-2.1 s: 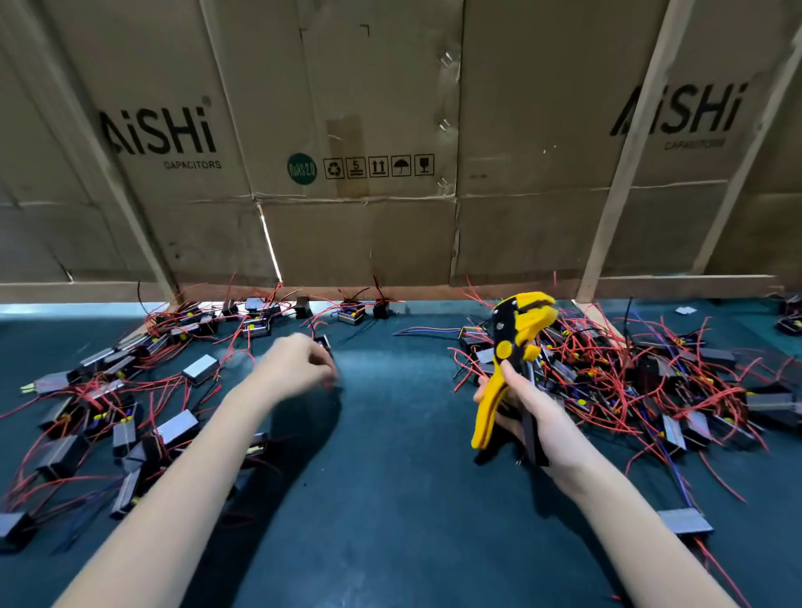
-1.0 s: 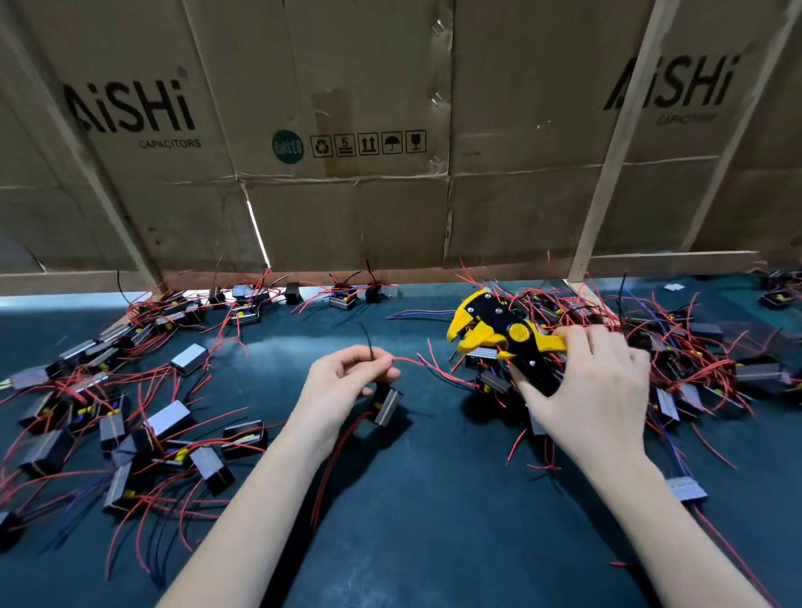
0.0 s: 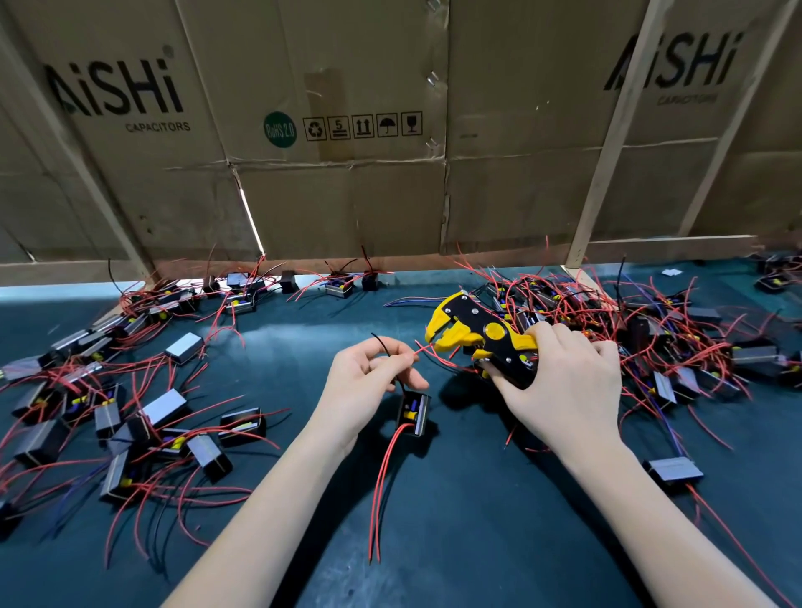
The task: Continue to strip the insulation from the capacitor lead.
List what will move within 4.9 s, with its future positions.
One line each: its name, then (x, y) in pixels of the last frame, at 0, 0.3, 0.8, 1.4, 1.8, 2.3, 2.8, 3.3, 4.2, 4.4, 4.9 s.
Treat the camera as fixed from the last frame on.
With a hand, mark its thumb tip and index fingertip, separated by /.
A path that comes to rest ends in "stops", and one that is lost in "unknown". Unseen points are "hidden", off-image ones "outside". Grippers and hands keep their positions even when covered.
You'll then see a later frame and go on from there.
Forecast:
yellow and black wire stripper: (489, 333) (489, 335) (501, 330) (487, 335) (483, 342) (478, 346) (480, 349) (517, 319) (560, 299) (466, 356) (508, 328)
black capacitor with red leads: (412, 412) (417, 415) (413, 413) (391, 431) (391, 438) (394, 437) (390, 438) (394, 431) (585, 391) stops
left hand: (408, 355)/(412, 360) (410, 357)/(414, 360) (407, 346)/(431, 360) (414, 355)/(407, 383) (425, 367)/(413, 396) (426, 370)/(428, 412) (417, 370)/(429, 405) (431, 393)/(407, 370) (255, 376)/(213, 384) (259, 429)/(213, 415) (252, 387)/(266, 366)
right hand: (489, 361)/(535, 353) (490, 366)/(533, 362) (503, 357)/(548, 345) (489, 363)/(531, 343) (487, 366)/(525, 345) (486, 368)/(520, 349) (486, 373)/(524, 365) (515, 343)/(557, 326) (534, 319)/(493, 357) (449, 396)/(446, 421) (468, 350)/(468, 369)

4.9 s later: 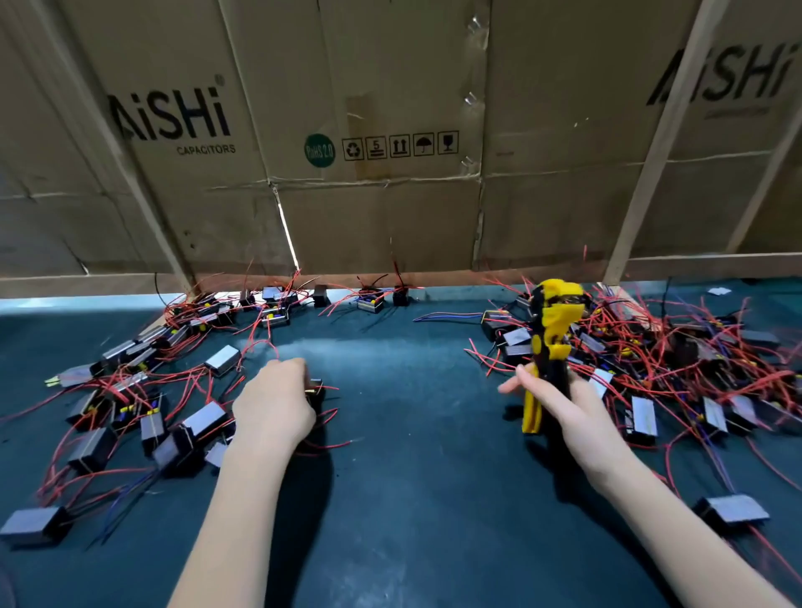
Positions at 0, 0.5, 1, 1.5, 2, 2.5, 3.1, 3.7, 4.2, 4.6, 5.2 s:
yellow and black wire stripper: (550, 351) (517, 379) (516, 383) (525, 375) (531, 375) (535, 374) (518, 381) (527, 367) (518, 373) (518, 372) (539, 356)
black capacitor with red leads: hidden hidden (397, 430) (401, 428) (397, 428) (397, 428) (397, 428) (439, 442) (433, 445) (440, 451) (441, 454)
black capacitor with red leads: (313, 395) (313, 361) (409, 397) (421, 384) (292, 287) (357, 337) (315, 381) stops
left hand: (289, 401)/(302, 381) (323, 357)/(319, 340) (392, 384)/(406, 389) (403, 383)/(408, 369) (305, 317)/(314, 300) (353, 358)/(341, 335) (413, 389)/(417, 383) (456, 400)/(458, 407) (452, 402)/(457, 413) (441, 410)/(452, 408) (443, 422)/(442, 432)
right hand: (508, 372)/(507, 392) (499, 432)/(481, 424) (500, 442)/(477, 420) (505, 433)/(484, 414) (508, 440)/(487, 414) (511, 439)/(490, 413) (488, 463)/(483, 437) (538, 411)/(578, 390) (536, 411)/(570, 394) (537, 417)/(574, 413) (547, 389)/(590, 365)

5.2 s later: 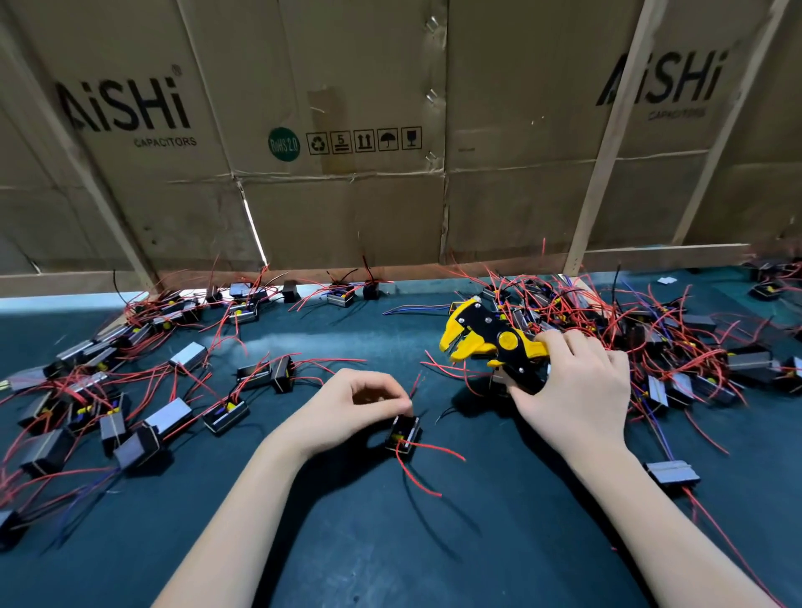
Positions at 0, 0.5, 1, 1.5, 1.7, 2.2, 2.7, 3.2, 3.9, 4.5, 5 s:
yellow and black wire stripper: (500, 342) (486, 352) (466, 366) (467, 367) (469, 367) (522, 329) (590, 296) (479, 369) (535, 329) (493, 350) (495, 353)
black capacitor with red leads: (402, 435) (403, 434) (399, 437) (396, 439) (395, 439) (402, 429) (465, 385) stops
black capacitor with red leads: (282, 374) (282, 374) (282, 374) (282, 374) (282, 374) (282, 374) (291, 372) (299, 370) (366, 410) (361, 407) hidden
left hand: (409, 408)/(408, 417) (415, 403)/(416, 416) (414, 400)/(413, 415) (412, 400)/(409, 416) (412, 399)/(409, 417) (412, 393)/(418, 396) (290, 362)/(299, 342) (316, 373)/(299, 361) (364, 399)/(380, 387) (399, 422)/(399, 421) (415, 381)/(413, 396)
right hand: (507, 374)/(546, 349) (506, 386)/(535, 356) (488, 392)/(514, 372) (486, 393)/(515, 379) (488, 403)/(514, 388) (514, 353)/(556, 342) (563, 310)/(578, 320) (468, 385)/(468, 437) (511, 347)/(501, 379) (487, 380)/(516, 365) (499, 387)/(541, 370)

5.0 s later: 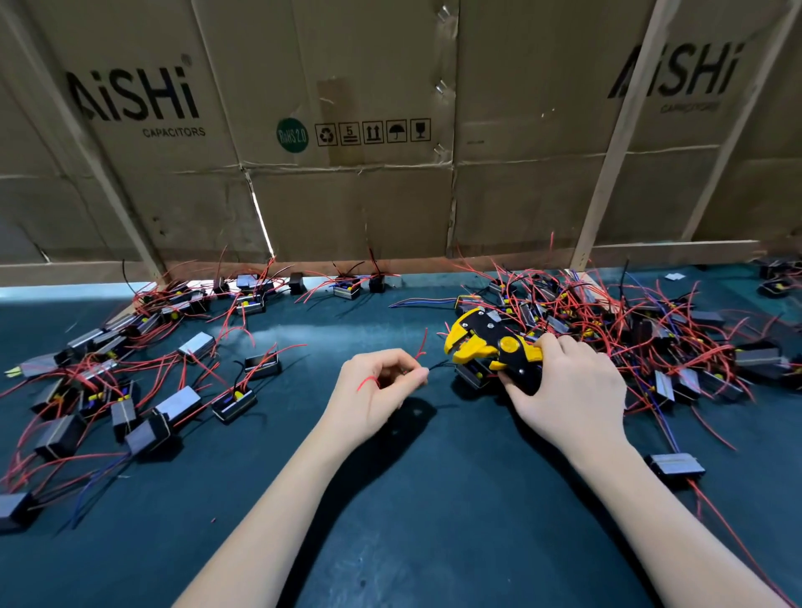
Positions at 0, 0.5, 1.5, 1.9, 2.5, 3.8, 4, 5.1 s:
yellow and black wire stripper: (501, 346) (492, 349) (508, 342) (513, 335) (494, 345) (499, 344) (518, 330) (473, 342)
black capacitor with red leads: hidden hidden (387, 439) (393, 420) (402, 423) (408, 435) (425, 415) hidden
black capacitor with red leads: (233, 404) (233, 404) (233, 404) (233, 404) (233, 404) (233, 404) (233, 404) (264, 392)
left hand: (422, 372)/(420, 387) (422, 370)/(416, 385) (412, 422)/(406, 413) (414, 384)/(411, 390) (417, 376)/(414, 393) (423, 375)/(414, 389) (409, 360)/(408, 374) (276, 360)/(277, 361)
right hand: (506, 380)/(548, 364) (498, 386)/(534, 368) (507, 370)/(548, 354) (507, 361)/(547, 353) (497, 374)/(538, 358) (499, 374)/(533, 359) (508, 354)/(544, 351) (471, 345)/(451, 366)

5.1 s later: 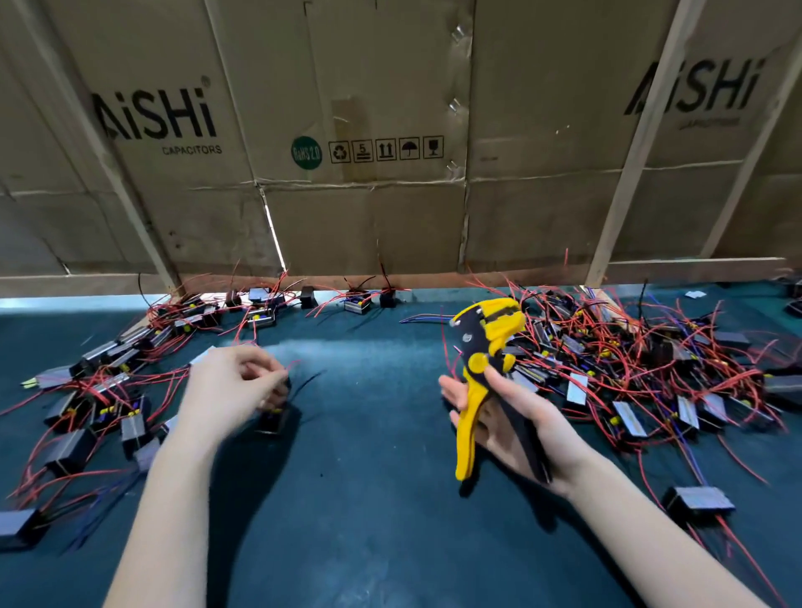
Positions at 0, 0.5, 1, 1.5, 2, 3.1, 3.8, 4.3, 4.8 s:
yellow and black wire stripper: (486, 365) (525, 357) (506, 365) (522, 356) (507, 364) (514, 372) (520, 361) (495, 372) (491, 379)
black capacitor with red leads: (272, 411) (429, 420) (411, 421) (415, 449) hidden (413, 449) hidden hidden hidden
left hand: (286, 377)/(286, 378) (411, 399)/(400, 332) (421, 383)/(428, 380) (437, 395)/(436, 403) (432, 403)/(429, 411) (436, 402)/(441, 399) (434, 390)/(426, 430) (445, 407)/(422, 440) (441, 417)/(420, 450)
right hand: (484, 368)/(463, 389) (502, 379)/(483, 387) (481, 394)/(486, 408) (526, 395)/(575, 380) (526, 397)/(567, 373) (522, 399)/(560, 394) (530, 393)/(572, 371) (516, 401)/(548, 377) (511, 407)/(542, 394)

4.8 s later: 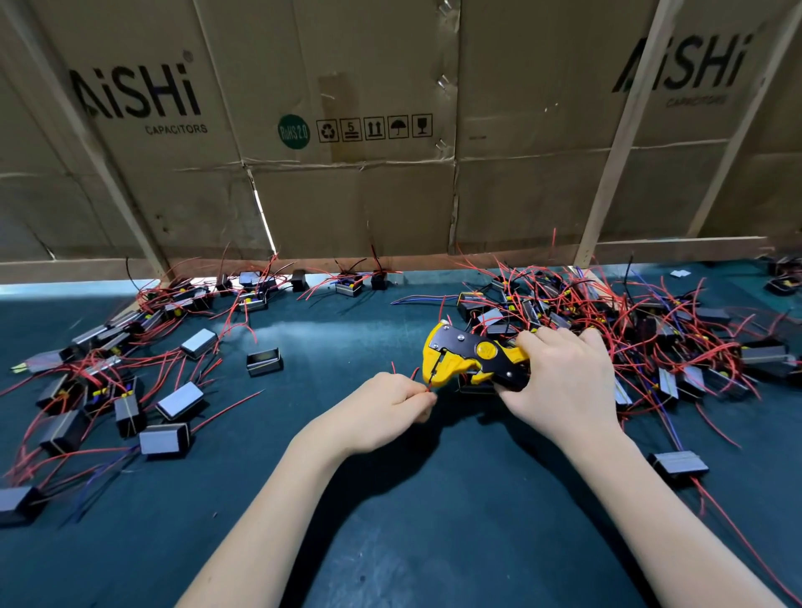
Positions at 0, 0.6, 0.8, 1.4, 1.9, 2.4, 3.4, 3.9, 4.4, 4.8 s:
yellow and black wire stripper: (480, 355) (492, 347) (515, 335) (555, 308) (576, 299) (450, 370) (481, 358) (497, 341) (506, 335) (510, 332)
black capacitor with red leads: hidden hidden (391, 398) (427, 403) stops
black capacitor with red leads: (182, 402) (182, 402) (182, 402) (182, 402) (279, 381) (371, 361) (415, 420) (429, 424) (430, 424) (419, 409)
black capacitor with blue leads: (164, 440) (164, 440) (164, 440) (164, 440) (217, 401) (265, 365) (270, 392) stops
left hand: (431, 392)/(411, 422) (438, 390)/(416, 396) (427, 398)/(395, 388) (307, 361)/(308, 352) (207, 427)/(222, 417) (359, 344)/(361, 343) (392, 392)/(373, 410) (425, 364)/(416, 372) (425, 369)/(433, 365) (415, 391)/(422, 349)
right hand: (500, 382)/(529, 369) (497, 378)/(536, 359) (513, 358)/(555, 347) (530, 329)/(558, 341) (537, 312)/(544, 327) (439, 366)/(436, 416) (452, 391)/(454, 406) (484, 368)/(520, 368) (498, 358)/(546, 359) (499, 352)/(540, 356)

